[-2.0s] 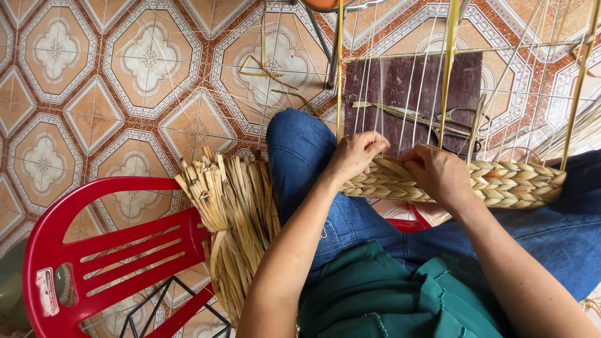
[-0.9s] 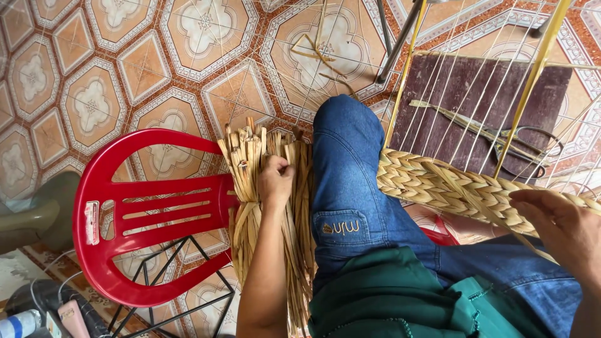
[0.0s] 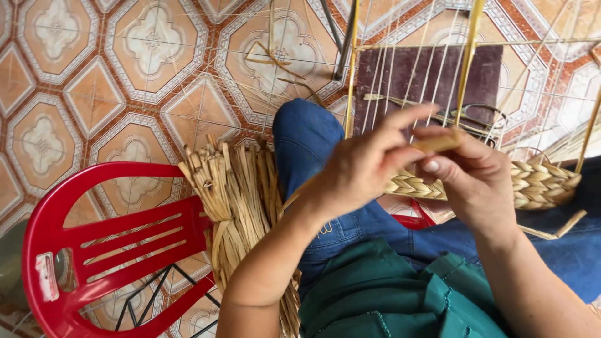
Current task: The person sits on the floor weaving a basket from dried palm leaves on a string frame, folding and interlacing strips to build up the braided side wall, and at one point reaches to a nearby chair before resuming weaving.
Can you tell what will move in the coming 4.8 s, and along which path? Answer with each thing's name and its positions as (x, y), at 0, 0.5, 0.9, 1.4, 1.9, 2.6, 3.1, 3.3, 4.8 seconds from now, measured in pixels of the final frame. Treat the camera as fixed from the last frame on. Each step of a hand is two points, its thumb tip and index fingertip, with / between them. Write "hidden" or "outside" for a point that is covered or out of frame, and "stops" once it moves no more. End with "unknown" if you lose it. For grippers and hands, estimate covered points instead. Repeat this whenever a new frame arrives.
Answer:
woven basket on a string frame: (460, 183) (469, 180) (477, 179) (467, 179) (466, 178) (465, 180) (460, 179) (460, 176) (460, 182)
short dried palm strip: (549, 236) (549, 236) (549, 236) (549, 236) (549, 193) (533, 91) (457, 147) (456, 153) (449, 180)
long dried palm strip: (376, 161) (470, 184) (539, 201) (535, 190) (540, 192) (527, 224) (479, 218) (476, 211) (593, 158)
left hand: (419, 153)/(423, 116) (394, 149)/(393, 141) (397, 151)/(396, 144) (393, 154)/(392, 149) (398, 143)/(398, 138) (399, 146)/(401, 145) (409, 146)/(416, 144) (407, 136)/(412, 138) (417, 156)/(422, 155)
right hand: (430, 161)/(426, 136) (560, 152)/(562, 141) (428, 153)/(429, 143) (395, 151)/(406, 150) (420, 177)/(427, 170) (431, 124)/(431, 119) (449, 151)/(459, 137) (461, 159)/(469, 155) (455, 152)/(453, 135)

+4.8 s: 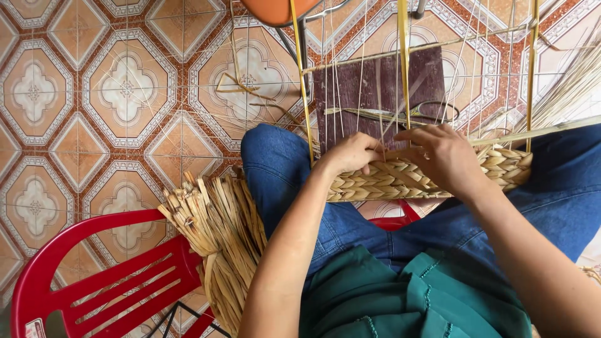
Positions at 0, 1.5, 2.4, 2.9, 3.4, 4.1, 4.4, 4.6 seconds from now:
short dried palm strip: (406, 177) (425, 171) (483, 171) (520, 171) (520, 171) (452, 96) (441, 105) (533, 145)
long dried palm strip: (526, 135) (543, 167) (550, 166) (525, 71) (419, 50) (480, 179) stops
left hand: (380, 156)/(385, 154) (388, 144)/(388, 142) (395, 140)/(390, 133) (406, 151)/(399, 153) (398, 139)/(398, 136) (395, 139)/(392, 129) (392, 146)/(394, 135) (401, 153)/(409, 140)
right hand: (405, 149)/(401, 133) (419, 136)/(411, 141) (423, 181)/(430, 171) (423, 138)/(439, 126) (424, 123)/(419, 111) (498, 131)/(489, 134) (475, 149)/(468, 154) (584, 141)/(551, 131)

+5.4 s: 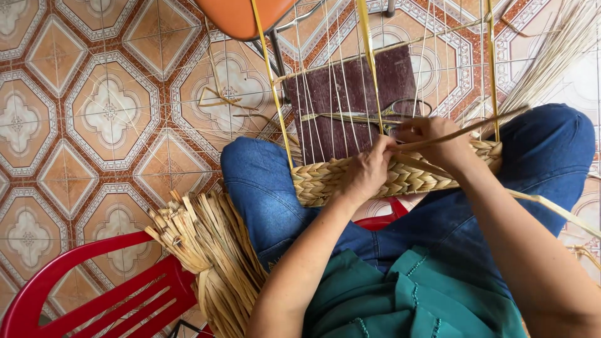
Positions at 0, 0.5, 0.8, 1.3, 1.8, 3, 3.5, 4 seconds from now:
short dried palm strip: (460, 132) (494, 139) (460, 147) (444, 150) (490, 161) (444, 153) (458, 98) (468, 126)
long dried palm strip: (526, 196) (467, 192) (471, 195) (535, 170) (495, 94) (556, 167) (547, 148) (548, 178)
left hand: (390, 150)/(389, 145) (391, 142)/(399, 137) (395, 141)/(402, 137) (406, 153)/(406, 151) (396, 144)/(396, 144) (408, 136)/(397, 125) (415, 141)/(409, 143) (414, 140)/(415, 141)
right hand: (397, 144)/(405, 132) (411, 130)/(407, 129) (428, 151)/(448, 145) (437, 157)/(439, 149) (413, 117)/(415, 114) (450, 159)/(464, 153) (440, 141)/(432, 135) (432, 135)/(434, 124)

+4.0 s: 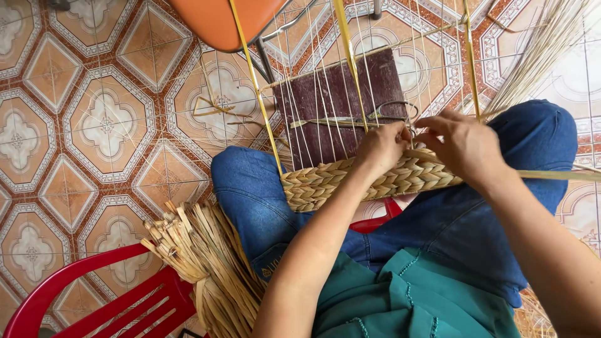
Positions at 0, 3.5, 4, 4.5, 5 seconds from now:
woven basket on a string frame: (391, 177) (365, 170) (394, 172) (393, 171) (389, 174)
short dried palm strip: (451, 127) (443, 138) (470, 134) (494, 131) (478, 127)
long dried palm strip: (535, 174) (535, 174) (562, 178) (484, 177) (505, 154)
wide yellowish palm strip: hidden hidden (548, 146) (537, 143) (537, 140)
left hand: (403, 141)/(405, 141) (267, 185)/(269, 176) (414, 137)/(410, 126) (415, 148)/(411, 144) (417, 134)/(411, 128)

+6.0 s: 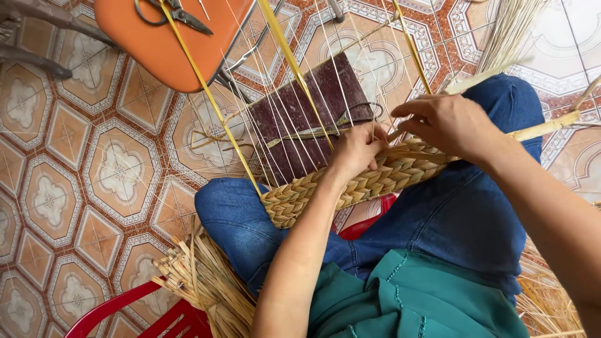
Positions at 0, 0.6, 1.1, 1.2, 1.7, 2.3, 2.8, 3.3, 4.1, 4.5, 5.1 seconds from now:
long dried palm strip: (474, 80) (470, 85) (510, 59) (495, 68) (451, 150) (451, 150) (451, 150) (439, 140) (459, 63) (449, 64) (528, 61)
wide yellowish palm strip: (521, 134) (511, 131) (511, 83) (455, 57) (426, 88) (460, 86) (442, 70) (537, 76) (523, 133) (464, 157) (441, 149)
left hand: (383, 142)/(384, 142) (371, 135)/(366, 122) (397, 144)/(395, 143) (388, 137)/(384, 141) (386, 134)/(387, 123) (392, 134)/(392, 132) (380, 128)/(379, 125) (393, 128)/(392, 123) (394, 133)/(394, 131) (401, 133)/(402, 131) (388, 123)/(384, 121)
right hand: (401, 123)/(394, 116) (410, 156)/(423, 134) (412, 135)/(405, 128) (406, 137)/(398, 128) (418, 100)/(411, 103) (415, 119)/(403, 120) (418, 133)/(440, 121) (439, 132)/(446, 110) (410, 129)/(414, 120) (423, 106)/(414, 117) (431, 130)/(444, 120)

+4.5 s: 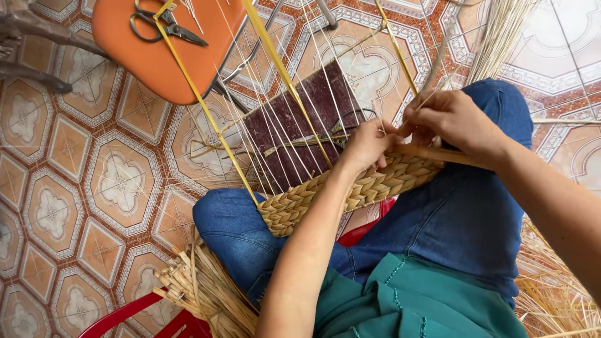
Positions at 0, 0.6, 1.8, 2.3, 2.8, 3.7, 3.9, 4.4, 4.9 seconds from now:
long dried palm strip: (434, 70) (511, 65) (418, 163) (489, 188) (489, 188) (489, 188) (489, 188) (489, 188) (441, 74)
wide yellowish palm strip: (460, 158) (436, 151) (425, 106) (423, 110) (411, 65) (453, 80) (507, 94) (530, 123) (545, 115)
left hand: (397, 136)/(399, 133) (383, 126)/(380, 125) (413, 134)/(409, 126) (412, 135)/(407, 126) (410, 142)/(409, 124) (417, 129)/(419, 126) (422, 127)/(423, 130) (417, 130)/(407, 122) (429, 136)/(420, 136)
right hand: (417, 109)/(409, 119) (426, 132)/(439, 122) (431, 168)/(442, 168) (452, 214)/(454, 224) (415, 103)/(408, 96) (420, 139)/(424, 121) (422, 137)/(430, 126) (439, 138)/(449, 130) (437, 116)/(431, 106)

